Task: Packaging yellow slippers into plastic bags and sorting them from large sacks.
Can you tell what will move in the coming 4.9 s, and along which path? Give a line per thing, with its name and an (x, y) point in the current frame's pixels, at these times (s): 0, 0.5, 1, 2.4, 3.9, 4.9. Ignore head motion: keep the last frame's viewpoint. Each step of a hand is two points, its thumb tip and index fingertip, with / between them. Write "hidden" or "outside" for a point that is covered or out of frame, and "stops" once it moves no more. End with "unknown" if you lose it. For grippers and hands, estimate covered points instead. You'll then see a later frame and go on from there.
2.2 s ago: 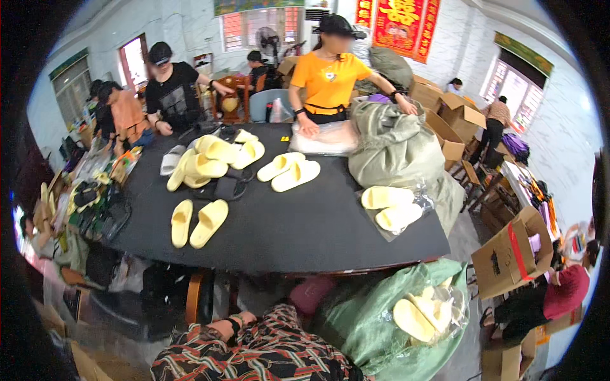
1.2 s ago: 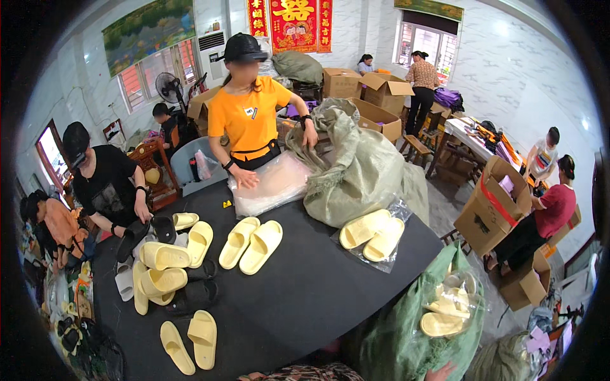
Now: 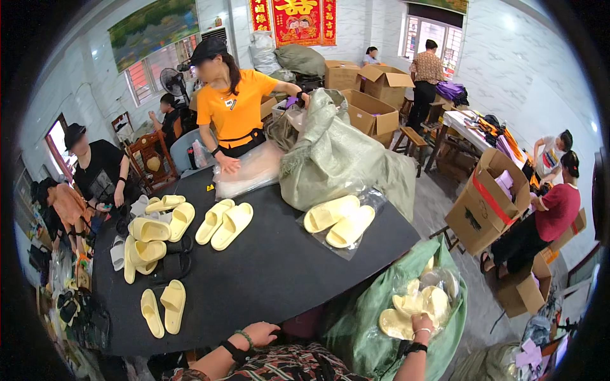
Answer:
clear plastic bag: (405, 317) (354, 337) (345, 317) (270, 298) (274, 304) (253, 295)
yellow slipper: (410, 306) (357, 329) (350, 313) (266, 291) (271, 297) (248, 288)
yellow slipper: (398, 325) (348, 350) (342, 335) (272, 313) (273, 317) (253, 306)
yellow slipper: (173, 306) (173, 306) (173, 306) (165, 307) (133, 309) (133, 309)
left hand: (277, 337)/(279, 329) (308, 337)/(313, 330) (315, 327)/(306, 303) (179, 317)/(172, 302) (150, 259)/(149, 251) (226, 302)/(230, 303)
right hand: (412, 316)/(423, 315) (359, 339)/(365, 336) (364, 324)/(366, 321) (285, 302)/(291, 287) (284, 306)/(293, 290) (280, 278)/(287, 269)

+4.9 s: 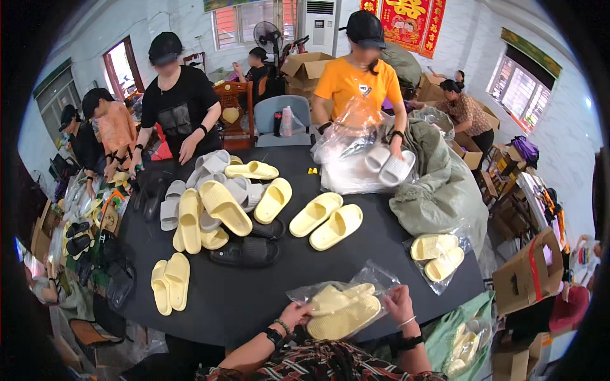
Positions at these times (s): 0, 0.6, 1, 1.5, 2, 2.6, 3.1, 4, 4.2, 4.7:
clear plastic bag: (343, 305) (339, 291) (340, 289) (332, 295) (330, 295) (321, 290) (321, 298) (334, 295) stops
yellow slipper: (340, 297) (331, 278) (332, 278) (327, 289) (324, 289) (320, 287) (327, 286) (332, 289) stops
yellow slipper: (344, 318) (330, 303) (330, 300) (324, 312) (323, 311) (318, 307) (320, 312) (325, 312) stops
left hand: (310, 305)/(309, 305) (290, 286)/(279, 286) (289, 301)/(287, 302) (276, 306)/(269, 303) (280, 267)/(282, 271) (269, 259)/(269, 266) (269, 256)/(271, 262) (270, 295)/(269, 302) (271, 301)/(269, 307) (278, 303)/(274, 309)
right hand: (386, 299)/(396, 292) (387, 309)/(381, 310) (389, 278)/(380, 282) (402, 280)/(381, 287) (389, 284)/(373, 290) (367, 330)/(358, 312) (369, 325)/(366, 322) (381, 319)/(376, 321) (383, 309)/(375, 314) (378, 292)/(373, 294)

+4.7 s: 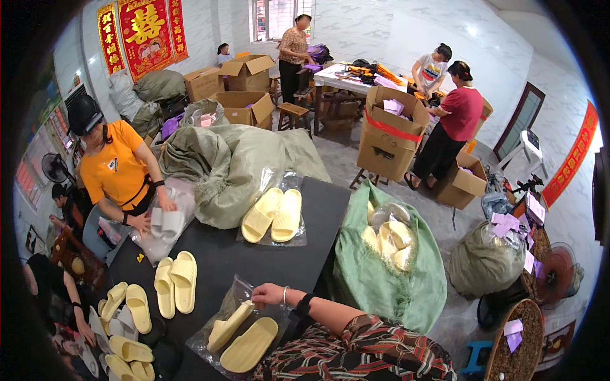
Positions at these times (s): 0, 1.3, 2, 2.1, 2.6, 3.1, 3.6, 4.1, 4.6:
clear plastic bag: (238, 329) (250, 328) (250, 326) (253, 326) (253, 326) (242, 330) (235, 289) (244, 291) (241, 293)
yellow slipper: (230, 326) (236, 321) (236, 318) (236, 317) (238, 319) (232, 323) (235, 293) (256, 298) (258, 301)
yellow slipper: (250, 345) (255, 346) (258, 344) (259, 344) (260, 344) (242, 346) (212, 291) (232, 292) (230, 297)
left hand: (219, 371)/(227, 375) outside (223, 367)/(227, 367) (223, 369)/(228, 368) (218, 366)/(224, 366) (201, 349)/(205, 350) (174, 246)/(170, 239) (218, 350)/(231, 357) (221, 339)/(228, 335)
right hand: (252, 299)/(253, 302) (249, 279)/(247, 285) (268, 313)/(265, 309) (264, 316)/(260, 310) (276, 271)/(274, 278) (264, 293)/(257, 286) (278, 356)/(258, 354) (267, 247)/(273, 240) (252, 243)/(256, 247)

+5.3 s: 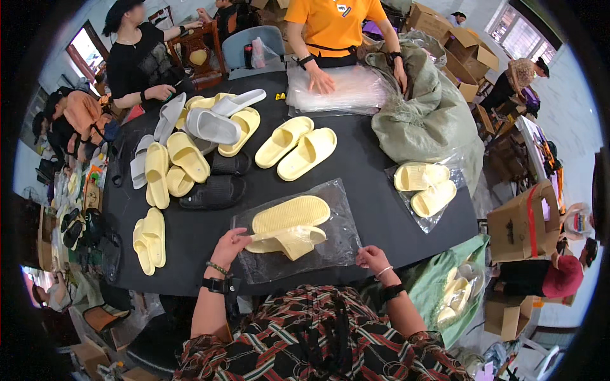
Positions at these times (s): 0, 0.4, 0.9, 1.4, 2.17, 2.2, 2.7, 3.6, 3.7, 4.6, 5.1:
clear plastic bag: (295, 233) (297, 235) (301, 236) (299, 235) (299, 236) (299, 236) (298, 237) (308, 233) (309, 232) (321, 220) (318, 226)
yellow slipper: (286, 241) (289, 246) (292, 241) (297, 245) (219, 258) (218, 259) (200, 257) (282, 270) (287, 255) stops
yellow slipper: (291, 214) (294, 216) (298, 215) (298, 215) (217, 231) (216, 231) (214, 236) (224, 211) (240, 208) (252, 214) (259, 223)
left hand: (248, 237)/(245, 231) (243, 241)/(245, 239) (255, 248)/(246, 236) (278, 238)/(262, 208) (193, 260)/(177, 248) (193, 260)/(178, 251) (203, 250)/(183, 242) (239, 214)/(218, 192) (253, 207)/(237, 192) (253, 220)/(240, 204) (275, 245)/(274, 222)
right hand: (361, 249)/(360, 254) (364, 252)/(370, 238) unknown

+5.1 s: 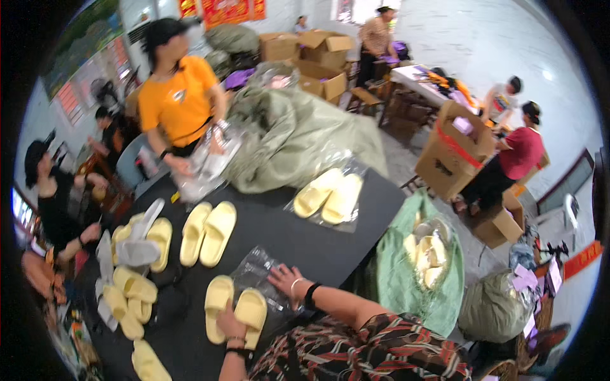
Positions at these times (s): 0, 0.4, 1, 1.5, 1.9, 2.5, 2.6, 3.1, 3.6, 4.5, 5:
clear plastic bag: (262, 284) (251, 291) (236, 308) (246, 297) (247, 297) (242, 302) (241, 306) (245, 300) (243, 303) (244, 299) (257, 293)
yellow slipper: (249, 318) (230, 319) (260, 292) (243, 309) (236, 320) (258, 311) (272, 308) (228, 327) (132, 324) (148, 327) (148, 327)
yellow slipper: (219, 308) (207, 315) (236, 289) (219, 305) (213, 318) (230, 302) (245, 296) (204, 327) (134, 343) stops
left hand: (240, 318)/(227, 301) (215, 320)/(211, 311) (244, 291)/(242, 281) (232, 310)/(230, 300) (222, 324)/(220, 314) (246, 307)/(243, 299) (260, 302)/(259, 296) (212, 327)/(209, 321) (153, 330)/(141, 323) (269, 335)/(249, 312) (266, 338)/(245, 313)
right hand: (296, 308)/(269, 276) (297, 305)/(275, 268) (294, 314)/(278, 282) (308, 311)/(290, 283) (282, 286)/(255, 259) (315, 304)/(283, 272) (316, 303)/(284, 271) (314, 302)/(283, 268) (315, 301)/(284, 268) (309, 307)/(282, 284) (344, 227)/(350, 230)

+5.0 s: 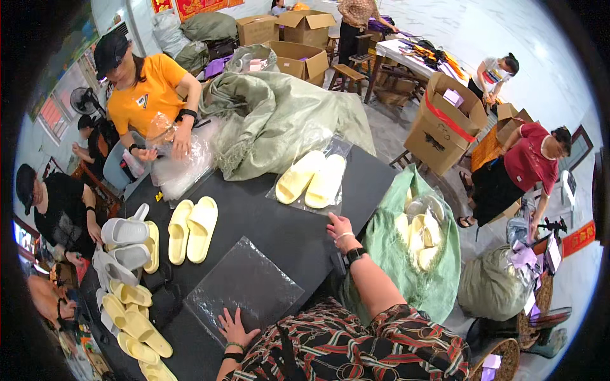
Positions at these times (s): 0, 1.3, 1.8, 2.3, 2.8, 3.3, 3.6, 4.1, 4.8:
clear plastic bag: (244, 291) (229, 304) stops
bagged pair of yellow slippers: (313, 178) (223, 284) (220, 299) (240, 290) (237, 290) (247, 287) (251, 275) (250, 277) (238, 288)
left hand: (261, 333)/(238, 310) (264, 333)/(241, 312) (266, 328)/(247, 315) (267, 329)/(246, 313) (230, 342)/(224, 337) (182, 290)/(201, 295) (191, 273)/(204, 281) (196, 279)/(203, 276) (227, 326)/(230, 317)
right hand: (329, 214)/(336, 216) (265, 309)/(264, 308) (262, 291)/(277, 294) (293, 284)/(296, 282) (293, 282)/(295, 276) (294, 270)/(287, 241) (290, 270)/(266, 246) (291, 277)/(268, 247) (291, 284)/(264, 253)

